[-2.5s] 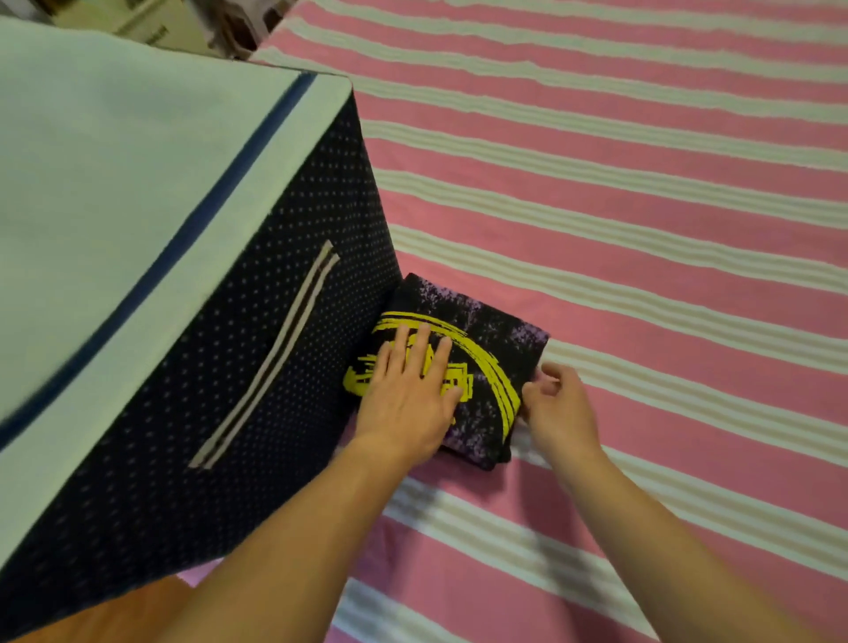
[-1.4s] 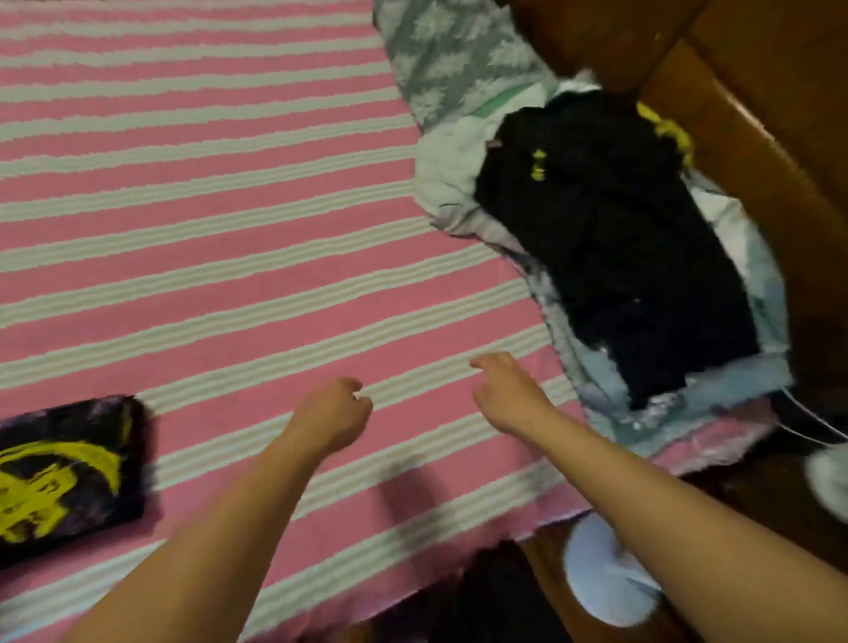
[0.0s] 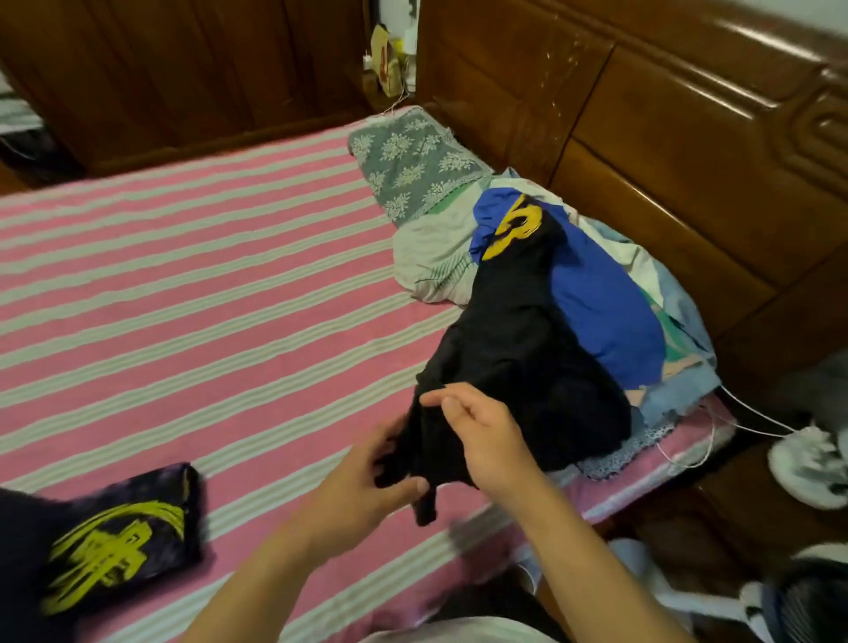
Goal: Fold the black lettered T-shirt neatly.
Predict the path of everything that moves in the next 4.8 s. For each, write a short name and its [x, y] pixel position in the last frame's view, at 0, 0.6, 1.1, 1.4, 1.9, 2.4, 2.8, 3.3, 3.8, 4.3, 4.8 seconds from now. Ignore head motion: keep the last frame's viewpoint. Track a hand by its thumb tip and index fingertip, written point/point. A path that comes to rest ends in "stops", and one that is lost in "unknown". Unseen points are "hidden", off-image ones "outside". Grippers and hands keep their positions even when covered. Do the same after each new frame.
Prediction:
black T-shirt with yellow lettering: [523, 365] [347, 467] [343, 507] [340, 511] [338, 591] [340, 554] [330, 564] [338, 504] [306, 418] [282, 474] [274, 478]
left hand: [426, 478]/[416, 416] [255, 464]/[244, 447] [265, 374]/[290, 386] [220, 416]/[234, 431] [265, 505]/[261, 464] [222, 504]/[228, 490] [259, 475]/[227, 518] [181, 368]/[189, 376] outside outside outside
right hand: [443, 396]/[418, 402] [413, 279]/[385, 265] [299, 462]/[282, 410] [335, 425]/[337, 446] [265, 523]/[256, 493] [320, 459]/[323, 475] [283, 441]/[290, 462] [372, 400]/[369, 396] [540, 322]/[542, 326] [416, 532]/[409, 534] [370, 463]/[376, 447]

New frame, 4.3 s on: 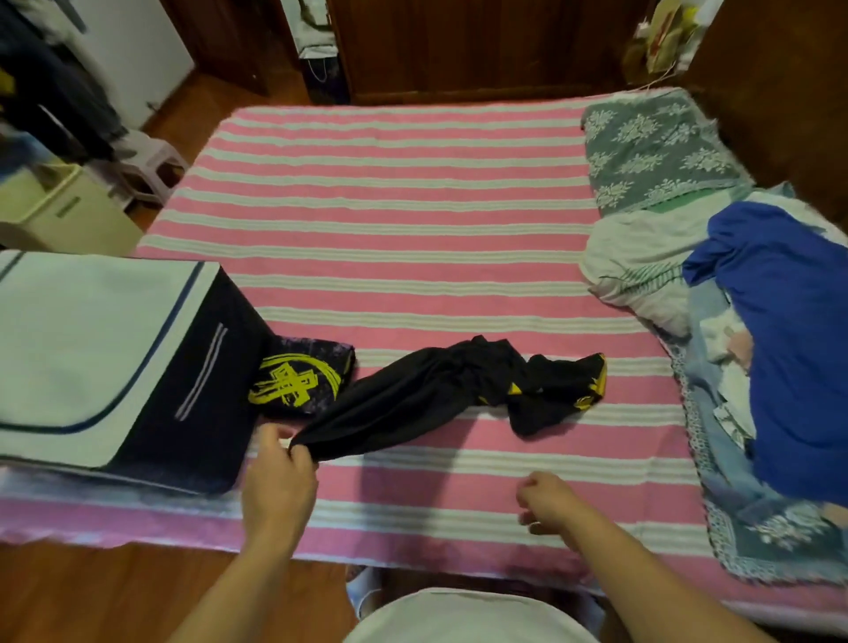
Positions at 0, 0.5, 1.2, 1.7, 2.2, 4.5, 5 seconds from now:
black T-shirt with yellow lettering: [450, 384] [431, 392] [444, 430] [464, 451] [456, 459] [474, 40] [485, 366]
left hand: [296, 452]/[295, 447] [278, 492]/[296, 467] [258, 517]/[266, 496] [270, 543]/[273, 516] [250, 551]/[257, 525] [111, 100]/[106, 78] [327, 478]/[334, 461]
right hand: [521, 500]/[514, 498] [491, 423]/[501, 412] [595, 485]/[590, 469] [660, 522]/[653, 499] [680, 567]/[666, 533] outside [641, 435]/[647, 453]

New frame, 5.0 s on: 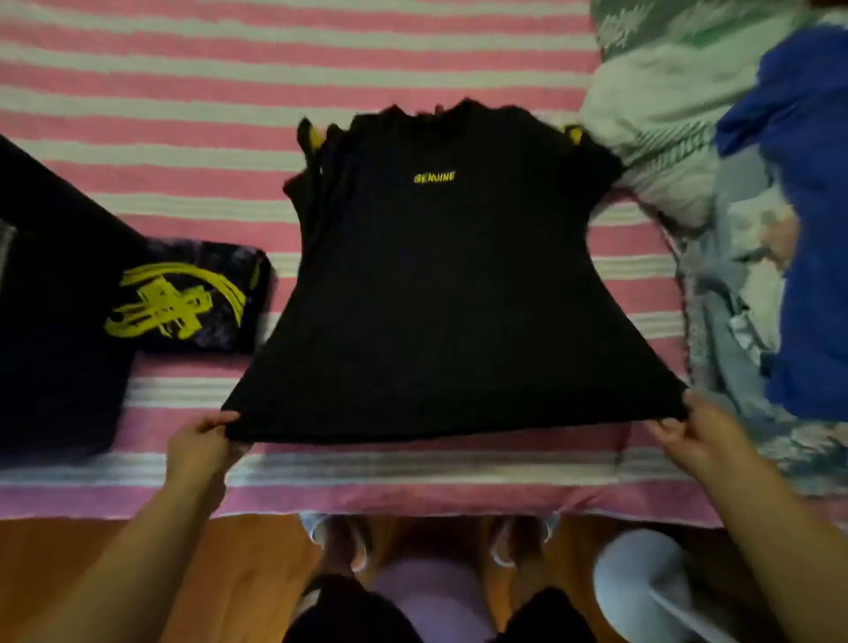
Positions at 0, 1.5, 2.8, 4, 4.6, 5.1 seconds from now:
black T-shirt with yellow lettering: [450, 278] [442, 296] [441, 300] [462, 301] [493, 273] [511, 253]
left hand: [235, 439]/[241, 418] [373, 449]/[379, 437] [268, 443]/[271, 438] [522, 229]/[519, 201] [540, 206]/[540, 181] [553, 207]/[557, 179]
right hand: [656, 367]/[654, 383] [511, 439]/[506, 438] [617, 432]/[599, 435] [602, 227]/[613, 221] [627, 235]/[654, 248] [659, 199]/[667, 208]

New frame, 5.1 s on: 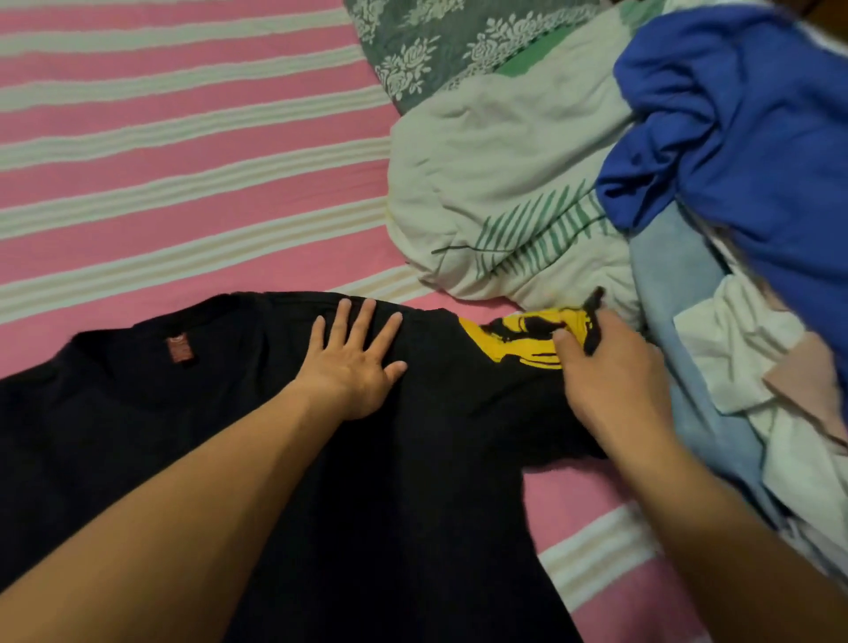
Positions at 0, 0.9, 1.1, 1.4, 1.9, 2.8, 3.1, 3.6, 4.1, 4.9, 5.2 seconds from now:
black T-shirt with yellow lettering: [331, 530] outside outside outside outside outside outside outside outside [117, 625] [126, 605]
left hand: [399, 356]/[389, 304] [357, 492]/[341, 448] [265, 501]/[236, 399] outside outside outside outside outside outside [195, 407]/[204, 372] [211, 370]/[219, 366]
right hand: [563, 323]/[580, 331] outside outside outside outside outside outside/[314, 620] [137, 391]/[140, 391] [65, 561]/[87, 492] [223, 533]/[255, 523] [293, 527]/[287, 507]

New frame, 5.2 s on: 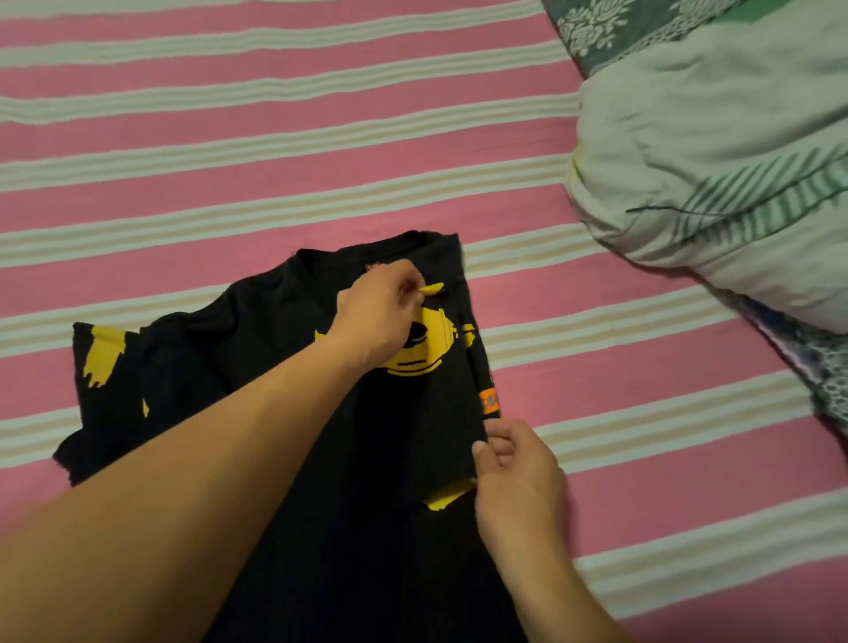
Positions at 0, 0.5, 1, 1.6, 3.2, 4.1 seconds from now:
black T-shirt with yellow lettering: [351, 471] [312, 503] [321, 517] [359, 553] [423, 553] [431, 466]
left hand: [414, 294]/[420, 292] [144, 431]/[113, 400] [66, 445]/[70, 450] outside outside [398, 348]/[376, 305]
right hand: [482, 441]/[480, 422] [340, 396]/[351, 337] [320, 396]/[342, 336] [281, 433]/[282, 434] [560, 368]/[547, 359] [589, 322]/[582, 324]

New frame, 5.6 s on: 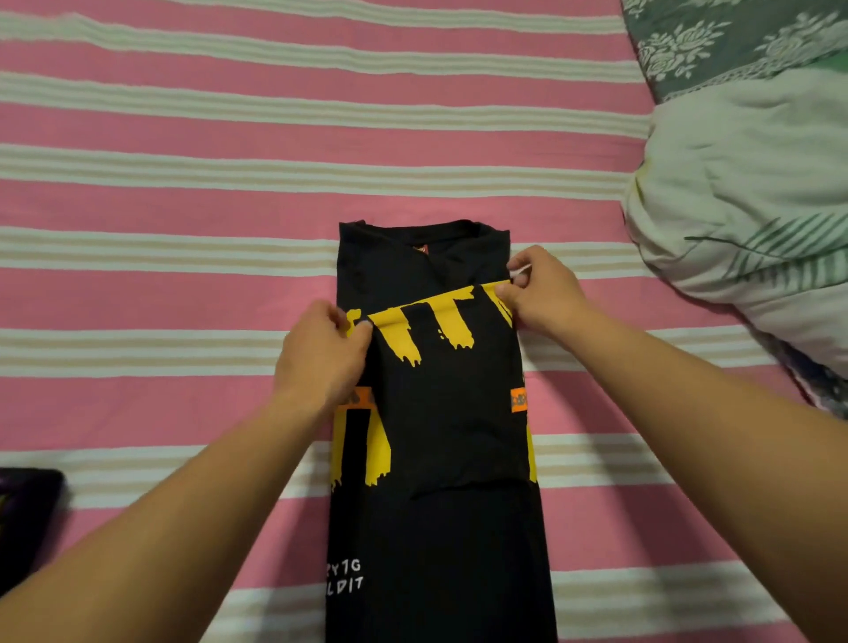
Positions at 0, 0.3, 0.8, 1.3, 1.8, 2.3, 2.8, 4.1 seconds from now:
black T-shirt with yellow lettering: [435, 457] [436, 447] [442, 597] [444, 608] [439, 601] [439, 601] [443, 622] [442, 627]
left hand: [371, 315]/[349, 317] [378, 269]/[374, 285] [302, 550]/[342, 513] [329, 515]/[323, 504] [421, 452]/[422, 396] outside outside outside
right hand: [497, 282]/[509, 267] [480, 260]/[483, 265] [557, 545]/[536, 518] [571, 523]/[569, 529] [450, 447]/[460, 386] outside outside outside

